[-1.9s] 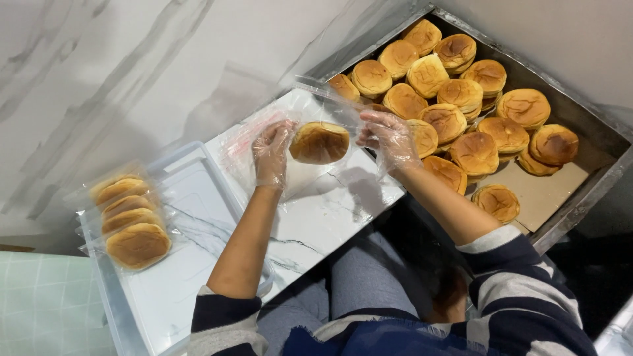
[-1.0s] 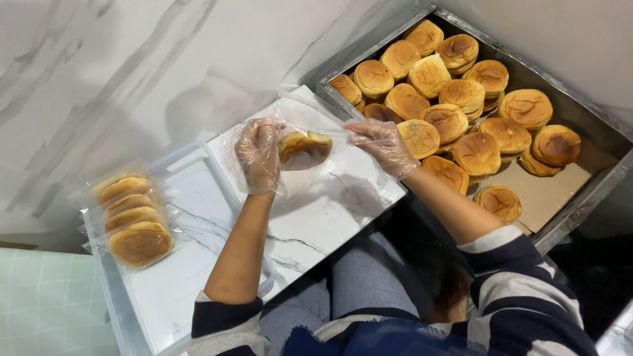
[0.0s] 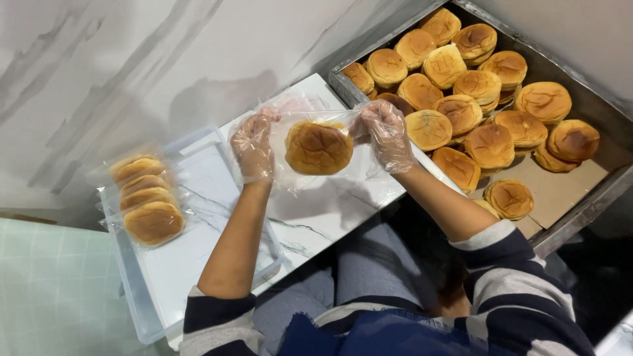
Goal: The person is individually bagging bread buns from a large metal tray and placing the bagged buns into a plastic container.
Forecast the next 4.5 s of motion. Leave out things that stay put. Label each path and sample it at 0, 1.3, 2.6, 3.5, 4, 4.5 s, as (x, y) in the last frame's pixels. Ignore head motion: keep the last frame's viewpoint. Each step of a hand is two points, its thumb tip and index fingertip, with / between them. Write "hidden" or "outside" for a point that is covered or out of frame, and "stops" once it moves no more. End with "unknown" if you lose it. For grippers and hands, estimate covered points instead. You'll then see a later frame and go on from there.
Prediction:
bun in clear plastic bag: (318, 148) (154, 241) stops
left hand: (270, 115)/(276, 118) (104, 248)/(103, 251) (200, 141)/(199, 144) (314, 162)/(293, 139) (313, 161)/(292, 138) (309, 138)/(285, 125)
right hand: (357, 110)/(358, 116) (169, 205)/(172, 205) (374, 41)/(340, 46) (346, 104)/(338, 111) (331, 100)/(332, 102) (343, 112)/(343, 112)

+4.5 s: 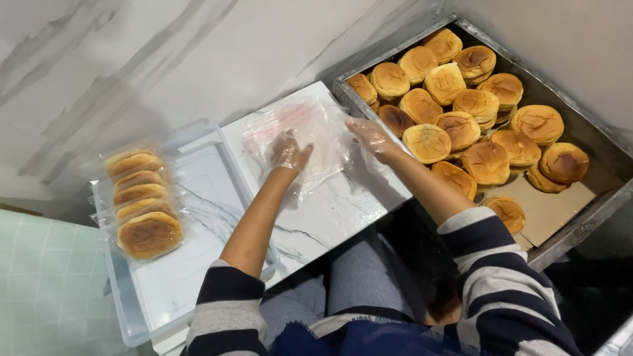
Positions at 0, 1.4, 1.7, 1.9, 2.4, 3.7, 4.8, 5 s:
stack of clear plastic bags: (300, 138) (310, 85) (344, 58) (350, 64) (338, 84) (297, 145) (303, 137) (296, 139)
left hand: (310, 145)/(287, 131) (261, 127)/(256, 138) (301, 139)/(282, 140) (299, 147)/(291, 145) (304, 150)/(289, 142) (271, 144)/(272, 161) (271, 126)/(262, 131) (255, 127)/(257, 133)
right hand: (347, 122)/(346, 122) (348, 102)/(347, 97) (375, 84)/(377, 93) (381, 87)/(383, 97) (358, 106)/(359, 110) (333, 141)/(338, 136) (343, 116)/(342, 106) (336, 129)/(339, 123)

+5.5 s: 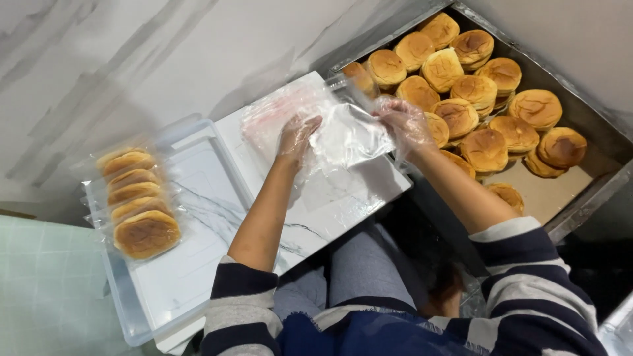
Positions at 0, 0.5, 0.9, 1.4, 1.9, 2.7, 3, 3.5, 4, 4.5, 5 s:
single clear plastic bag: (348, 131) (356, 149) (359, 161) (362, 146) (378, 158) (385, 153) (388, 148) (371, 155) (374, 162) (362, 161) (362, 163)
small round golden bun: (503, 200) (503, 200) (503, 200) (503, 200) (503, 200) (503, 200) (503, 200) (503, 200) (504, 207) (529, 187) (401, 135)
left hand: (320, 116)/(311, 106) (353, 137)/(356, 130) (351, 144)/(352, 143) (343, 129)/(327, 109) (375, 137)/(369, 134) (382, 136)/(392, 136) (372, 135)/(377, 131) (367, 144)/(377, 129) (372, 153)/(379, 141) (363, 150)/(369, 137) (365, 146)/(370, 133)
right hand: (378, 110)/(383, 100) (371, 131)/(375, 109) (382, 140)/(373, 138) (375, 123)/(370, 122) (379, 136)/(382, 123) (377, 147)/(390, 138) (400, 133)/(400, 134) (547, 108)/(561, 120) (529, 179)/(547, 177) (557, 190)/(574, 170) (420, 120)/(424, 108)

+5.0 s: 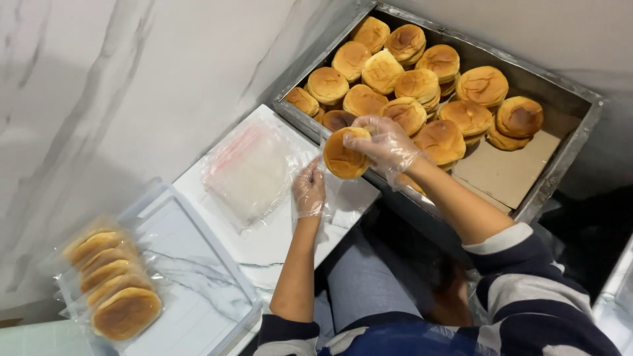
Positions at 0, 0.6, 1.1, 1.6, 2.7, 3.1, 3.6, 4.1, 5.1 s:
single clear plastic bag: (318, 188) (294, 196) (304, 188) (315, 179) (309, 187) (309, 190) (292, 177) (314, 172) (307, 178)
small round golden bun: (347, 152) (329, 171) (306, 174) (312, 169) (305, 187) (304, 189) (289, 176) (314, 174) (309, 183)
left hand: (317, 171)/(319, 157) (321, 170)/(316, 150) (337, 177)/(336, 165) (257, 182)/(243, 173) (279, 189)/(293, 183) (284, 191)/(289, 181) (272, 186)/(268, 176) (261, 193)/(279, 176) (273, 175)/(276, 172)
right hand: (346, 143)/(349, 129) (323, 174)/(324, 152) (323, 174)/(323, 157) (327, 166)/(328, 155) (335, 169)/(335, 154) (338, 181)/(334, 169) (347, 148)/(324, 149) (344, 150)/(338, 152) (337, 150)/(341, 150)

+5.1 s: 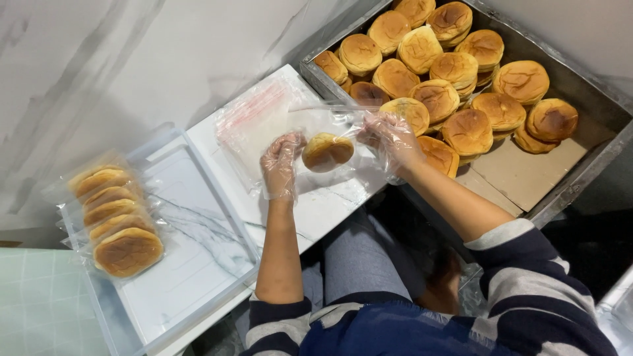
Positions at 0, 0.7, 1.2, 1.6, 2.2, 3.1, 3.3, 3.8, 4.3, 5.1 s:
single clear plastic bag: (329, 145) (312, 150) (295, 150) (308, 149) (314, 149) (288, 179) (249, 194) (67, 297) (78, 307) (73, 331)
small round golden bun: (327, 152) (307, 156) (289, 158) (303, 156) (310, 156) (285, 181) (247, 196) (55, 305) (73, 310) (64, 337)
left hand: (296, 137)/(300, 133) (276, 138)/(278, 137) (266, 138)/(263, 131) (273, 141)/(275, 139) (275, 143)/(276, 141) (256, 156)/(264, 161) (227, 161)/(231, 160) (107, 240)/(111, 247) (86, 289)/(82, 290) (93, 232)/(70, 229)
right hand: (366, 120)/(370, 122) (350, 144)/(348, 126) (358, 145)/(361, 134) (347, 137)/(369, 134) (355, 133)/(358, 132) (333, 147)/(332, 153) (306, 132)/(308, 144) (184, 181)/(190, 189) (142, 232)/(147, 241) (151, 186)/(161, 183)

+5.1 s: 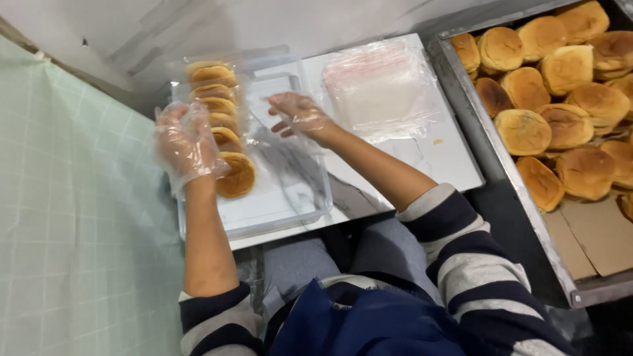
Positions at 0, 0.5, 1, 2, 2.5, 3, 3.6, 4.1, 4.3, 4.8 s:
single clear plastic bag: (233, 175) (233, 175) (240, 203) (207, 167) (211, 165) (218, 166) (220, 166) (219, 167) (219, 167) (225, 168)
small round golden bun: (233, 175) (233, 175) (242, 206) (206, 167) (211, 165) (218, 166) (220, 166) (219, 167) (219, 167) (225, 168)
left hand: (200, 122)/(185, 111) (210, 158)/(210, 160) (201, 188)/(189, 177) (235, 171)/(187, 157) (234, 178)/(185, 158) (232, 167)/(182, 152) (229, 164)/(180, 148) (228, 166)/(175, 149) (228, 166)/(175, 148) (230, 151)/(175, 135)
right hand: (272, 98)/(272, 101) (291, 126)/(289, 123) (263, 172)/(263, 167) (239, 147)/(241, 124) (249, 148)/(250, 125) (416, 89)/(423, 75) (411, 102)/(428, 101) (418, 93)/(429, 91) (410, 106)/(426, 107) (430, 96)/(429, 94)

